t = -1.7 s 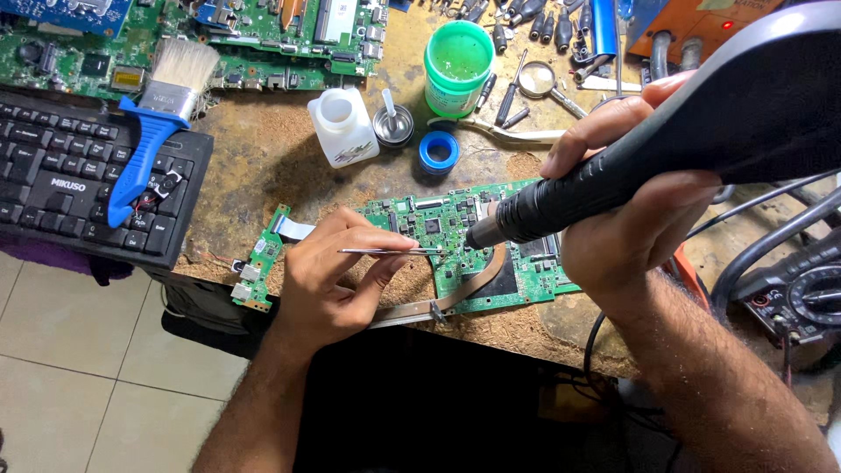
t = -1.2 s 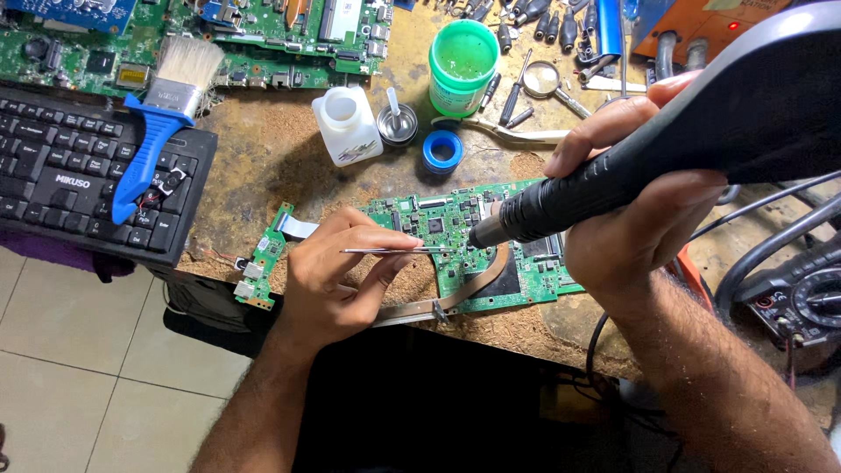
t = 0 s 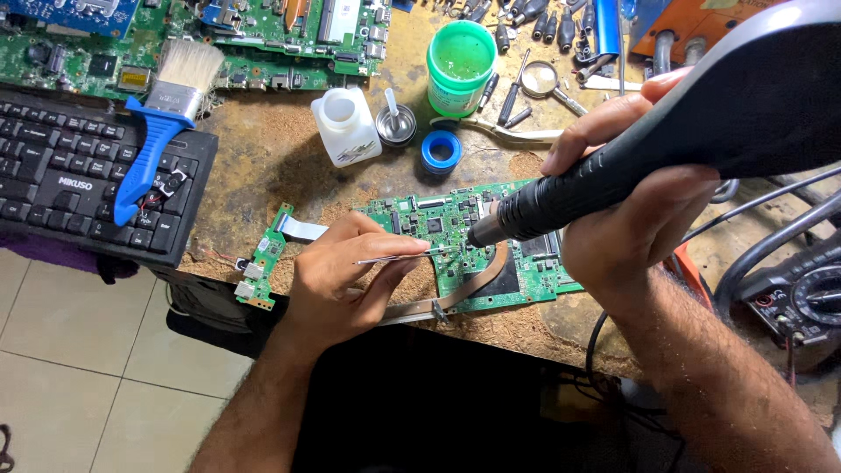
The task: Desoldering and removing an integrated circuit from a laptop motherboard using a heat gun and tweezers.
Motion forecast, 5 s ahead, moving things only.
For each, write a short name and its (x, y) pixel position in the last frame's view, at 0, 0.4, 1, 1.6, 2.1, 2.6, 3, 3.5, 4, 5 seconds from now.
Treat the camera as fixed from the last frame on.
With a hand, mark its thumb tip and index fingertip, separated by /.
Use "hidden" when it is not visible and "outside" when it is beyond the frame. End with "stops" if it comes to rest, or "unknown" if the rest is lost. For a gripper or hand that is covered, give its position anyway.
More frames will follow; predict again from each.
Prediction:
black heat gun: (664, 145) (664, 145) (660, 144) (665, 152) (660, 165) (660, 164) (663, 155) (651, 158) (647, 159) (645, 157)
metal tweezers: (402, 258) (404, 257) (402, 257) (394, 275) (394, 274) (396, 271) (403, 249) (409, 251) stops
left hand: (417, 259)/(424, 246) (419, 258)/(425, 245) (419, 259)/(425, 246) (410, 280)/(418, 270) (410, 277)/(415, 270) (408, 274)/(415, 267) (418, 253)/(423, 242) (423, 254)/(428, 243) stops
right hand: (701, 179)/(619, 113) (702, 179)/(632, 106) (698, 177)/(626, 106) (743, 183)/(672, 92) (721, 198)/(650, 112) (719, 195)/(645, 112) (746, 189)/(675, 97) (714, 179)/(642, 108) (703, 185)/(592, 157) (702, 184)/(588, 146)

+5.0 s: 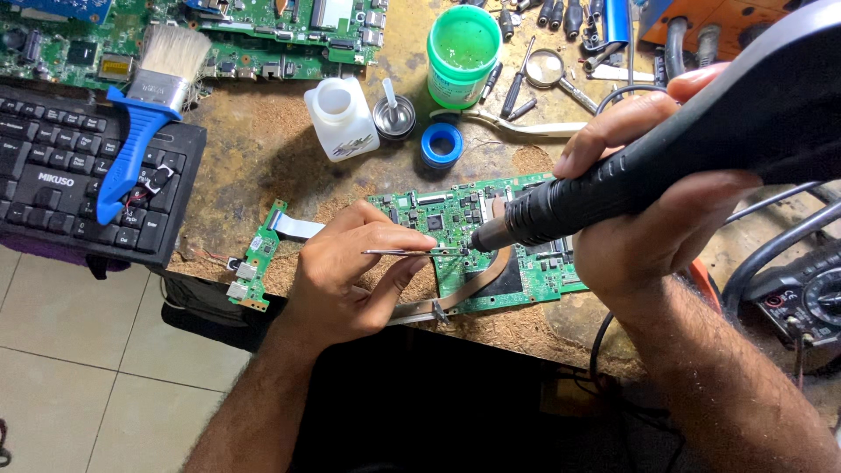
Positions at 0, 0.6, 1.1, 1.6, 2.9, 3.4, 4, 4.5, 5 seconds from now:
left hand: (423, 256)/(432, 246) (422, 256)/(430, 245) (412, 247)/(412, 237) (415, 249)/(420, 238) stops
right hand: (736, 192)/(602, 143) (737, 190)/(597, 160) (737, 189)/(587, 175) (728, 192)/(622, 117) (723, 187)/(607, 131) (718, 191)/(615, 131) (717, 195)/(601, 138) (717, 193)/(606, 133) (712, 192)/(587, 160)

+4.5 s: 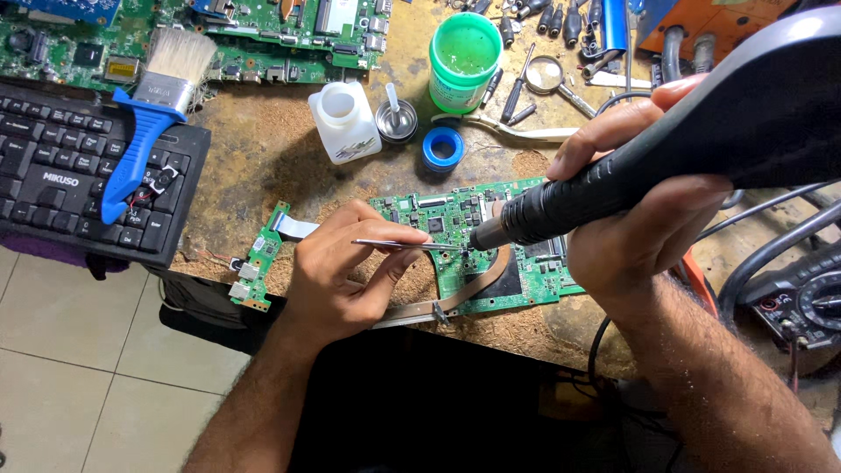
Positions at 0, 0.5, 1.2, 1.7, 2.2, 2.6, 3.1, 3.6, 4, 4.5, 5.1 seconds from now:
right hand: (713, 195)/(606, 137) (708, 194)/(587, 163) (712, 191)/(599, 143) (711, 194)/(583, 171) (710, 192)/(616, 124) (708, 192)/(589, 152) (706, 195)/(573, 174) (714, 193)/(575, 173) (714, 187)/(568, 179) (714, 190)/(566, 181) (709, 195)/(577, 170)

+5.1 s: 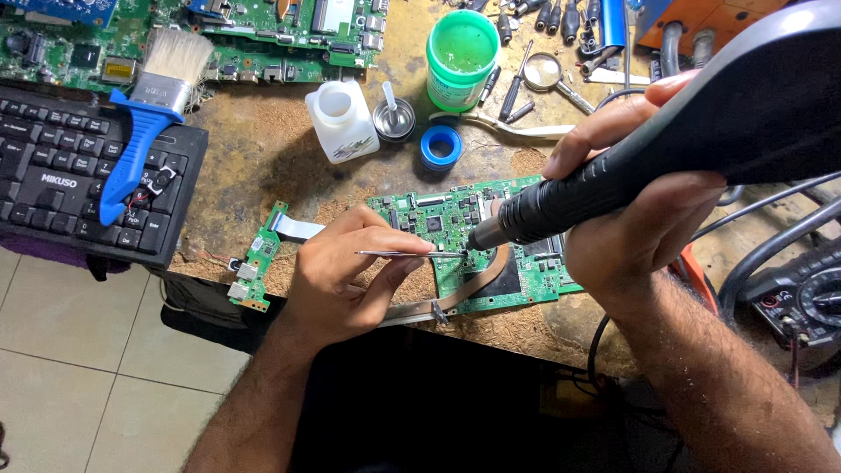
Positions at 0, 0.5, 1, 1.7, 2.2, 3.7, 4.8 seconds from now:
left hand: (421, 258)/(429, 249) (421, 258)/(430, 246) (420, 258)/(429, 246) (414, 247)/(422, 237) stops
right hand: (705, 193)/(574, 168) (704, 188)/(573, 172) (701, 188)/(562, 181) (707, 194)/(579, 167) (707, 189)/(567, 178) stops

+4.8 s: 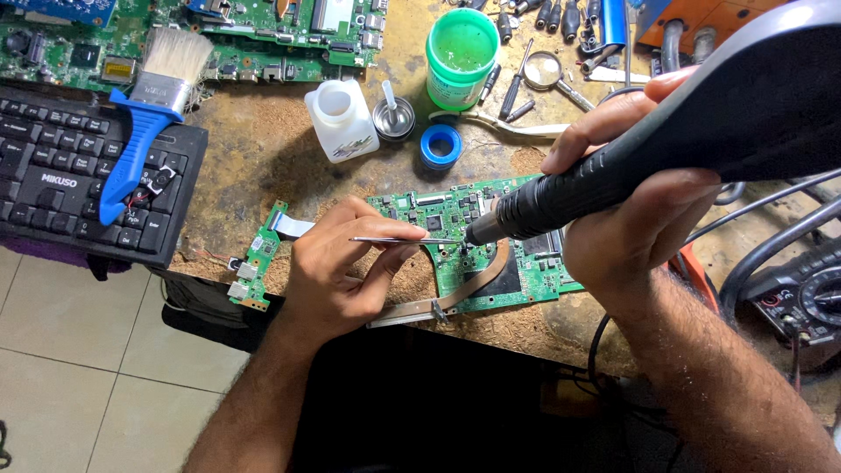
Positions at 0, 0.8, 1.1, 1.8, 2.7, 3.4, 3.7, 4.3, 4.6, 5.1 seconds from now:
black heat gun: (660, 150) (658, 150) (659, 150) (662, 150) (667, 149) (676, 131) (660, 134) stops
metal tweezers: (403, 239) (405, 241) (406, 241) (404, 241) (403, 240) (403, 210) (407, 214) stops
left hand: (414, 243)/(421, 235) (416, 243)/(424, 233) (416, 244)/(424, 233) (413, 244)/(421, 234) (415, 244)/(420, 233) (410, 214)/(416, 205) (418, 220)/(423, 207) stops
right hand: (700, 187)/(570, 170) (701, 193)/(577, 160) (703, 187)/(566, 176) (703, 184)/(578, 167) (715, 188)/(584, 157) (733, 164)/(632, 124) (706, 162)/(588, 163) (699, 163)/(603, 126) (700, 159)/(589, 159) (699, 157)/(585, 153)

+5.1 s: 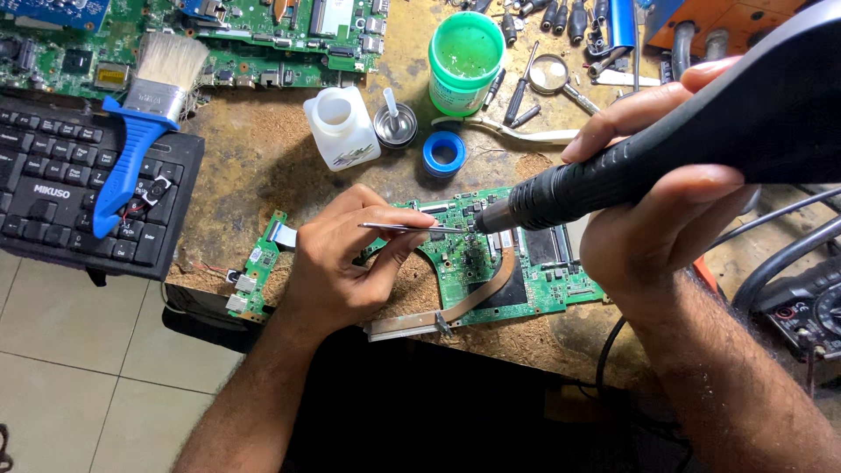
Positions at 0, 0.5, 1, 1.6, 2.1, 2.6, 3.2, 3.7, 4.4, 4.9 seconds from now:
right hand: (726, 181)/(595, 165) (720, 202)/(600, 171) (722, 206)/(585, 181) (710, 209)/(579, 180) (715, 207)/(585, 178) (717, 209)/(590, 176) (724, 207)/(595, 172) (720, 189)/(601, 167) (731, 191)/(606, 167) (720, 192)/(594, 168)

